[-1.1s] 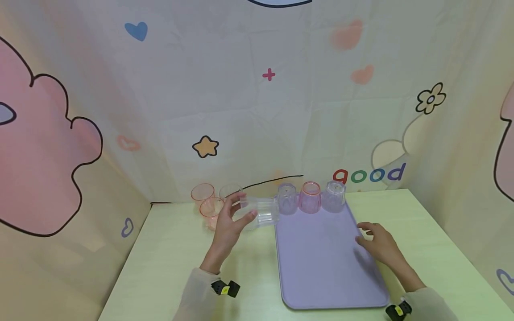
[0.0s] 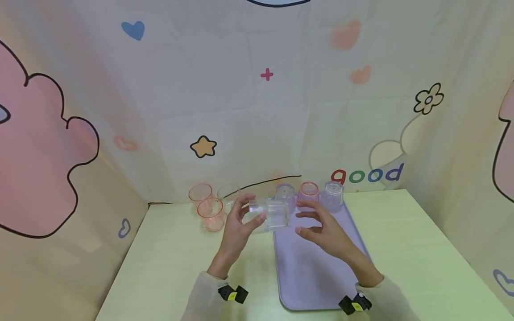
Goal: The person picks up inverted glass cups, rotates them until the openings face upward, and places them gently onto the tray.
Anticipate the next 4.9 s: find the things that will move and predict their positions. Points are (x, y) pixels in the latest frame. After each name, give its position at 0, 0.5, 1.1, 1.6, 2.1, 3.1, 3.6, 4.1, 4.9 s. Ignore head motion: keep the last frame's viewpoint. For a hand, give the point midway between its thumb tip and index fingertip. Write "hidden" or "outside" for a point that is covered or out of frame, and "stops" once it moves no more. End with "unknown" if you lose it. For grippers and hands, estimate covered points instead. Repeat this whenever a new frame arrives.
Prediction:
clear glass cup: (269, 214) (273, 217) (275, 220) (280, 222) (286, 221) (303, 208) (303, 206) (299, 208) (293, 210)
left hand: (264, 203) (267, 206) (269, 208) (274, 209) (268, 206) (272, 224) (275, 235) (279, 242) (278, 245)
right hand: (297, 212) (289, 213) (286, 214) (290, 214) (294, 211) (302, 199) (300, 198) (297, 199) (291, 202)

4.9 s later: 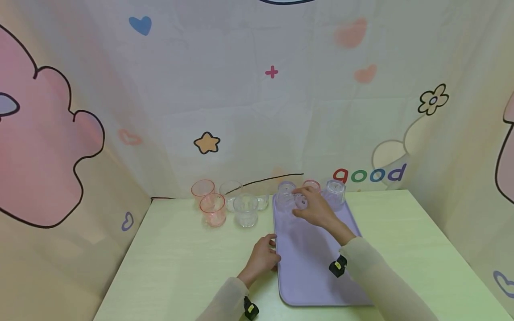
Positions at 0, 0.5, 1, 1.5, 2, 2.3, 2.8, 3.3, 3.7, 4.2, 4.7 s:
clear glass cup: (295, 208) (291, 210) (288, 212) (287, 213) stops
right hand: (293, 199) (290, 201) (287, 204) (284, 206) (283, 205) (283, 205) (286, 202) (300, 202) (317, 207) (335, 215) (347, 223)

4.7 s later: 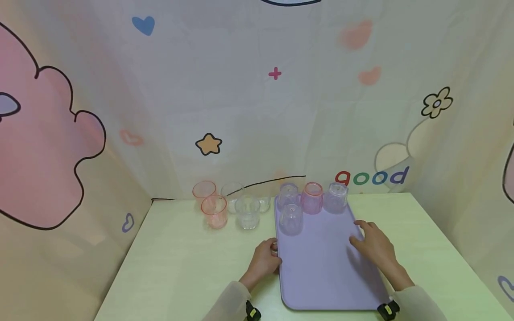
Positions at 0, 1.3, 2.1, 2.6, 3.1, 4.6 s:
left hand: (279, 245) (279, 244) (281, 240) (268, 225) (252, 210) (229, 199)
right hand: (350, 226) (362, 237) stops

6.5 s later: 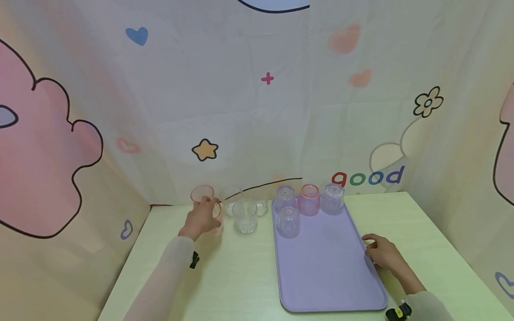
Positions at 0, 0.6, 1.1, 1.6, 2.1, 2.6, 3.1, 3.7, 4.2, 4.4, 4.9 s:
pink glass cup: (210, 214) (213, 208) (218, 205) (226, 207) (235, 207) (245, 208) (255, 214) (262, 216) (267, 217) (267, 218) (274, 219)
left hand: (225, 208) (221, 201) (223, 196) (229, 196) (234, 197) (241, 198) (250, 203) (255, 204) (259, 206) (260, 208) (265, 210)
right hand: (361, 239) (361, 239) (361, 239) (361, 239) (361, 239) (361, 239) (360, 238) (346, 226) (324, 214) (314, 215) (298, 212)

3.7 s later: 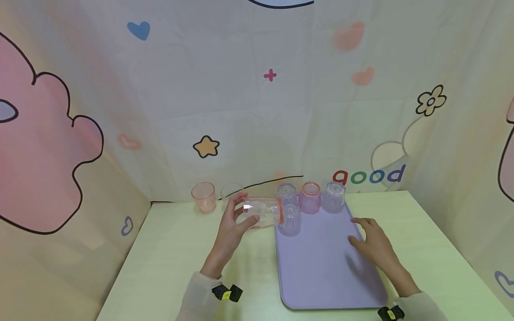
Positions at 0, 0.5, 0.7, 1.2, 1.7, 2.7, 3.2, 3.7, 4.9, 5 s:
pink glass cup: (263, 213) (268, 214) (269, 215) (275, 217) (279, 221) (283, 224) (287, 223) (302, 217) (330, 210) (330, 210)
left hand: (256, 202) (261, 204) (261, 205) (266, 207) (271, 210) (274, 212) (273, 211) (270, 213) (277, 243) (277, 244)
right hand: (347, 224) (325, 212) (316, 213) (299, 210) (293, 215) (292, 216) (295, 215) (309, 210) (329, 203) (329, 203)

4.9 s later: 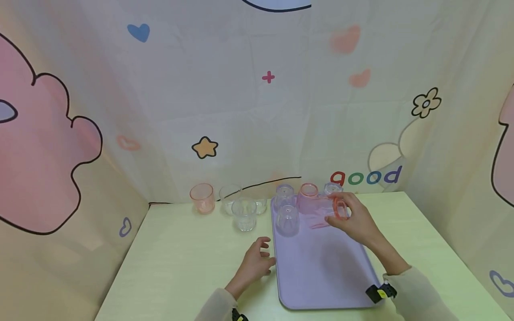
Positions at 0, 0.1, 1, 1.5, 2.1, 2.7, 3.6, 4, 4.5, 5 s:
pink glass cup: (328, 210) (328, 210) (322, 215) (317, 217) (313, 217) stops
right hand: (326, 203) (327, 204) (320, 206) (317, 206) (311, 208) (307, 207) (307, 205) (316, 207) (334, 213) (347, 223)

